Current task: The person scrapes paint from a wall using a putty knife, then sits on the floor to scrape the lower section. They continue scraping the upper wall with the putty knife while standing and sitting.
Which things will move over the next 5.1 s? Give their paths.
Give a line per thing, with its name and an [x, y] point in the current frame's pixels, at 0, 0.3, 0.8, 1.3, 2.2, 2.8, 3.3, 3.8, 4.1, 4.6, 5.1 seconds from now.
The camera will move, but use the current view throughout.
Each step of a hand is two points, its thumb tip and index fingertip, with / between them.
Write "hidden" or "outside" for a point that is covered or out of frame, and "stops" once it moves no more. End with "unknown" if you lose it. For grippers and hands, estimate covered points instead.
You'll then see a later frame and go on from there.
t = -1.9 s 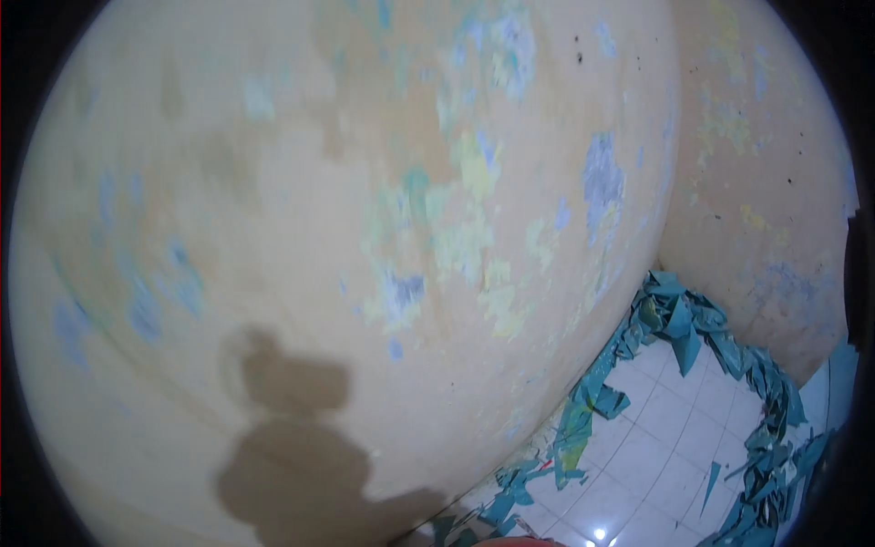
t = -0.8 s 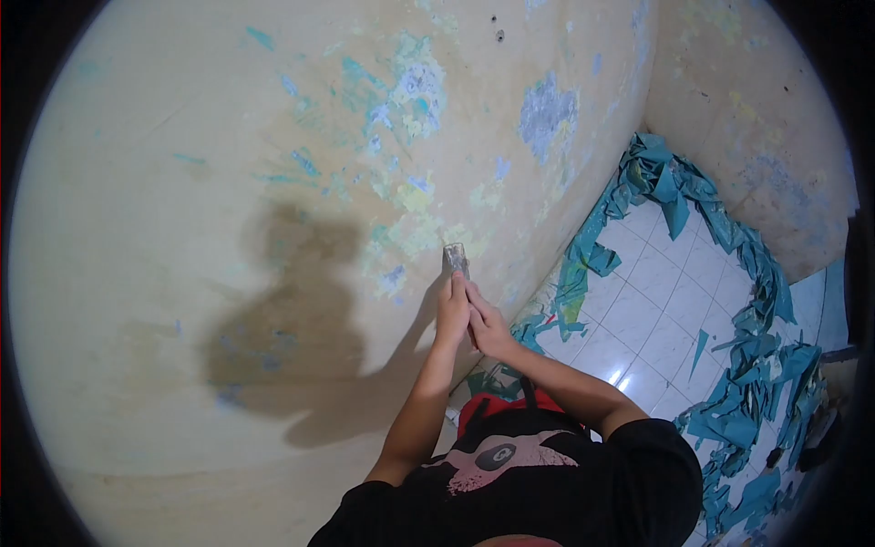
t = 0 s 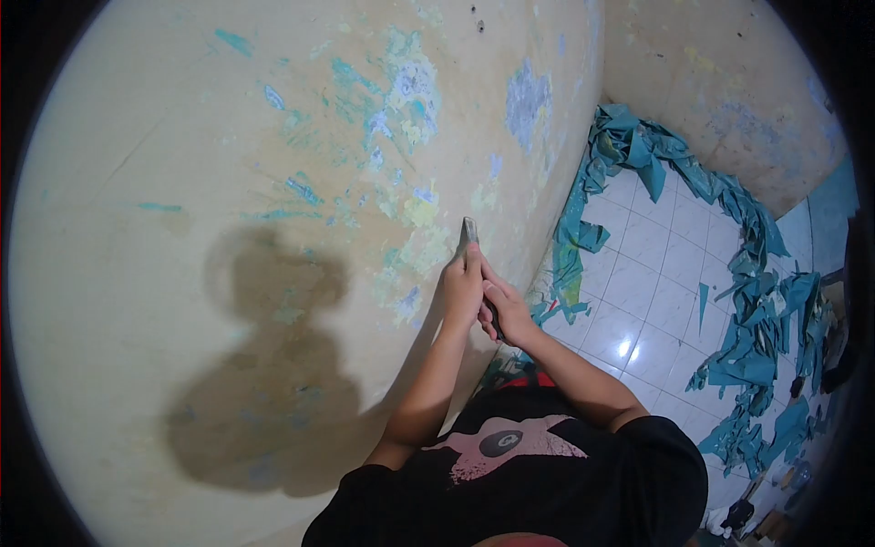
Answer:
metal putty knife with black handle: [470, 238] [468, 247] [470, 249] [473, 251] [467, 253] [469, 190] [459, 246] [457, 252] [455, 215] [454, 238] [454, 246]
left hand: [472, 250]/[484, 274] [469, 256]/[482, 260] [468, 259]/[478, 257] [473, 257]/[488, 253] [461, 263]/[478, 252] [457, 196]/[486, 185] [447, 252]/[466, 239] [444, 257]/[469, 245] [438, 223]/[467, 207] [440, 247]/[466, 228] [438, 256]/[460, 237]
right hand: [486, 286]/[478, 259] [486, 294]/[475, 267] [487, 294]/[476, 265] [495, 290]/[481, 265] [490, 294]/[471, 267] [498, 242]/[474, 206] [484, 286]/[462, 255] [484, 291]/[461, 259] [483, 262]/[458, 228] [485, 283]/[461, 252] [484, 288]/[458, 261]

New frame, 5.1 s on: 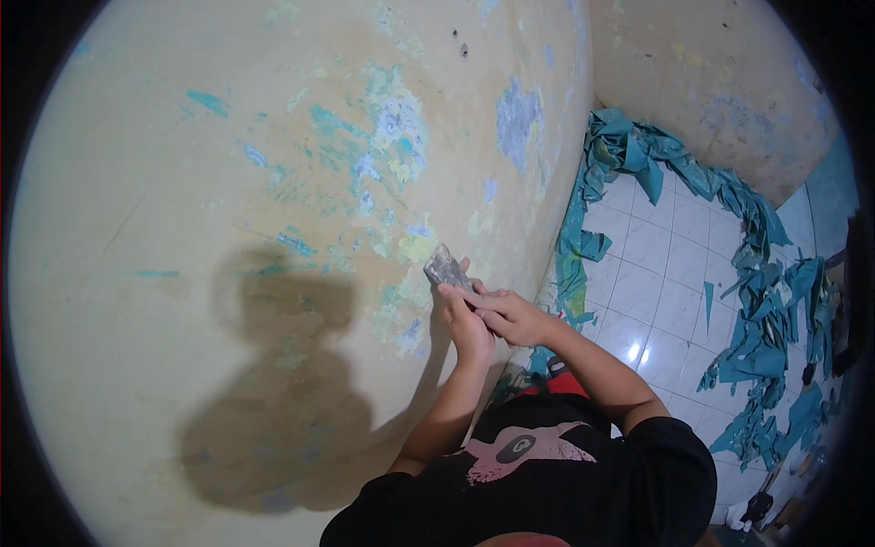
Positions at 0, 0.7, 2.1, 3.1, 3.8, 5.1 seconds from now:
metal putty knife with black handle: [453, 276] [443, 254] [454, 310] [465, 307] [464, 299] [461, 315]
left hand: [437, 287]/[458, 265] [429, 265]/[454, 242] [437, 265]/[467, 274] [445, 260]/[474, 273] [450, 254]/[472, 280] [441, 267]/[466, 285]
right hand: [484, 316]/[457, 291] [473, 299]/[446, 269] [463, 315]/[447, 287] [475, 307]/[457, 281] [468, 298]/[456, 279] [473, 318]/[452, 294]

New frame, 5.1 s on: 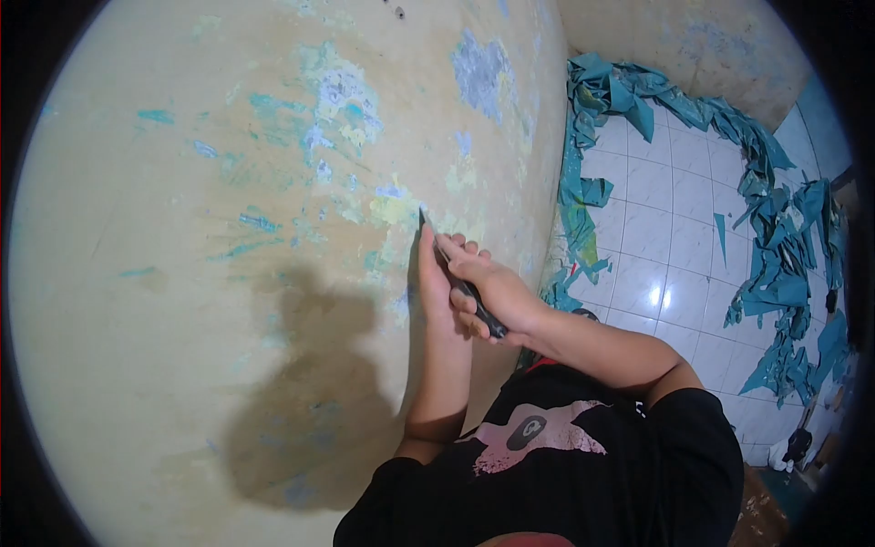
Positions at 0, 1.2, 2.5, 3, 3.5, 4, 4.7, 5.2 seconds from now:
metal putty knife with black handle: [450, 269] [452, 275] [455, 262] [454, 255] [463, 250] [518, 341] [624, 316] [711, 236]
left hand: [421, 225]/[451, 239] [429, 231]/[455, 242] [427, 218]/[456, 228] [426, 219]/[453, 229] [431, 222]/[464, 225] [500, 328]/[506, 327] [548, 311]/[549, 319] [579, 320]/[572, 324]
right hand: [458, 269]/[437, 250] [461, 267]/[445, 244] [468, 259]/[445, 235] [464, 258]/[445, 233] [476, 260]/[454, 235] [537, 370]/[527, 337] [638, 335]/[629, 311] [718, 251]/[714, 237]

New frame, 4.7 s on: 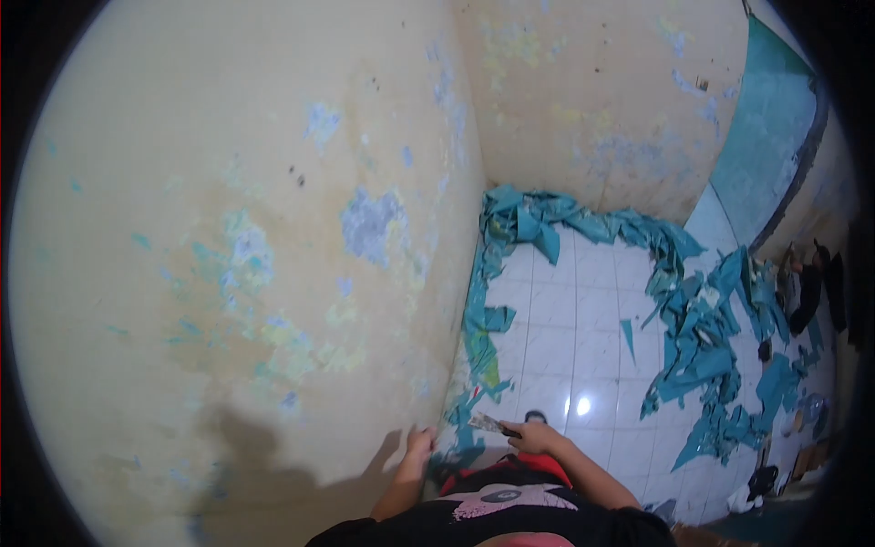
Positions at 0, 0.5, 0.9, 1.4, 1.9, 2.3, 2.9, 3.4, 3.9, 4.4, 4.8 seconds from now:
metal putty knife with black handle: [495, 427] [588, 346] [539, 293] [522, 198] [475, 118] [434, 59] [433, 54] stops
left hand: [433, 427]/[435, 434] [465, 434]/[460, 439] [481, 379]/[481, 385] [518, 202]/[514, 185] [500, 133]/[501, 126] [446, 76]/[447, 73] [447, 70]/[448, 67] stops
right hand: [510, 442]/[500, 423] [594, 358]/[592, 346] [550, 306]/[547, 291] [534, 207]/[530, 203] [501, 133]/[498, 135] [448, 74]/[447, 76] [449, 65]/[449, 66] stops

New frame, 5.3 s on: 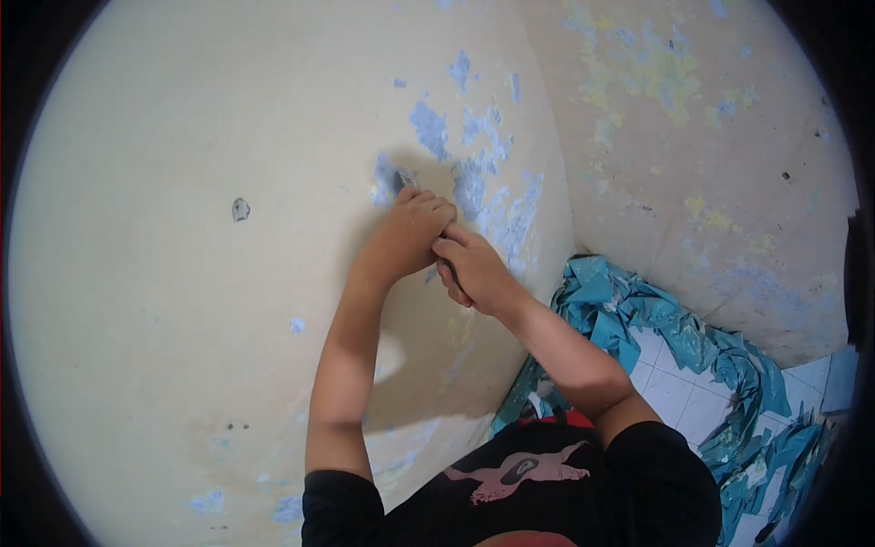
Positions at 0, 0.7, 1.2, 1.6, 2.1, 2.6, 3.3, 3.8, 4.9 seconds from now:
metal putty knife with black handle: [406, 186] [412, 178] [414, 180] [415, 181] [521, 298] [613, 340] [566, 254] [483, 175] [479, 155]
left hand: [443, 235]/[444, 224] [449, 228]/[449, 221] [449, 231]/[450, 221] [449, 225]/[448, 217] [399, 200]/[398, 158] [435, 213]/[429, 177] [527, 299]/[522, 287] [483, 189]/[504, 177] [482, 160]/[509, 162]
right hand: [437, 242]/[431, 249] [443, 235]/[431, 239] [444, 234]/[432, 238] [440, 235]/[430, 242] [529, 324]/[525, 301] [615, 360]/[615, 344] [573, 280]/[571, 265] [504, 200]/[491, 177] [509, 179]/[489, 154]

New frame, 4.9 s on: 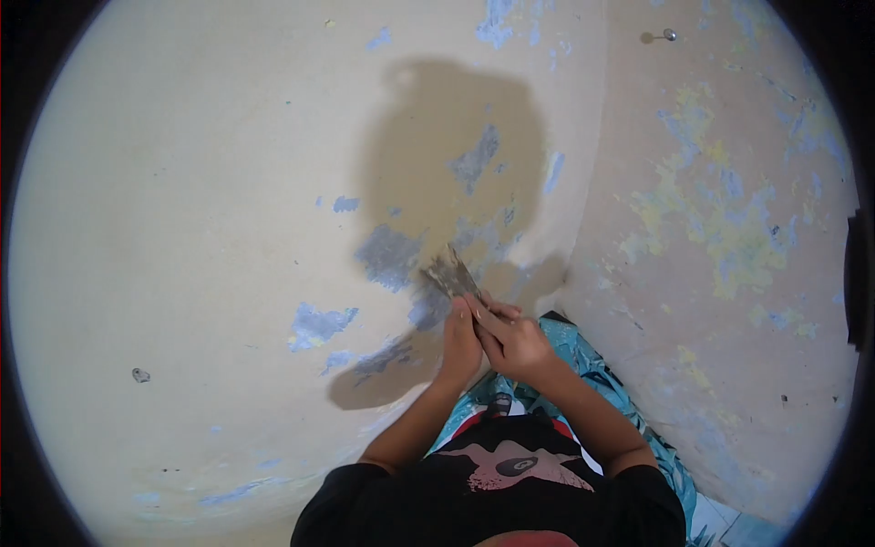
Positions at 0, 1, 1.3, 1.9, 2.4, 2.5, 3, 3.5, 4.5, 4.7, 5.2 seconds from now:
metal putty knife with black handle: [458, 284] [443, 280] [438, 266] [442, 265] [440, 261] [433, 253] [426, 241] [420, 247] [380, 231] [391, 275] [335, 262]
left hand: [457, 298]/[494, 300] [436, 291]/[476, 301] [432, 281]/[471, 295] [436, 277]/[475, 292] [430, 271]/[476, 288] [427, 267]/[473, 284] [419, 259]/[470, 277] [409, 258]/[463, 271] [360, 239]/[426, 263] [370, 269]/[415, 303] [328, 269]/[357, 308]
right hand: [482, 330]/[469, 293] [467, 338]/[457, 293] [462, 330]/[452, 282] [467, 327]/[456, 279] [467, 324]/[455, 274] [464, 319]/[450, 267] [464, 315]/[447, 262] [457, 314]/[436, 264] [424, 312]/[399, 257] [415, 348]/[397, 293] [362, 349]/[346, 291]

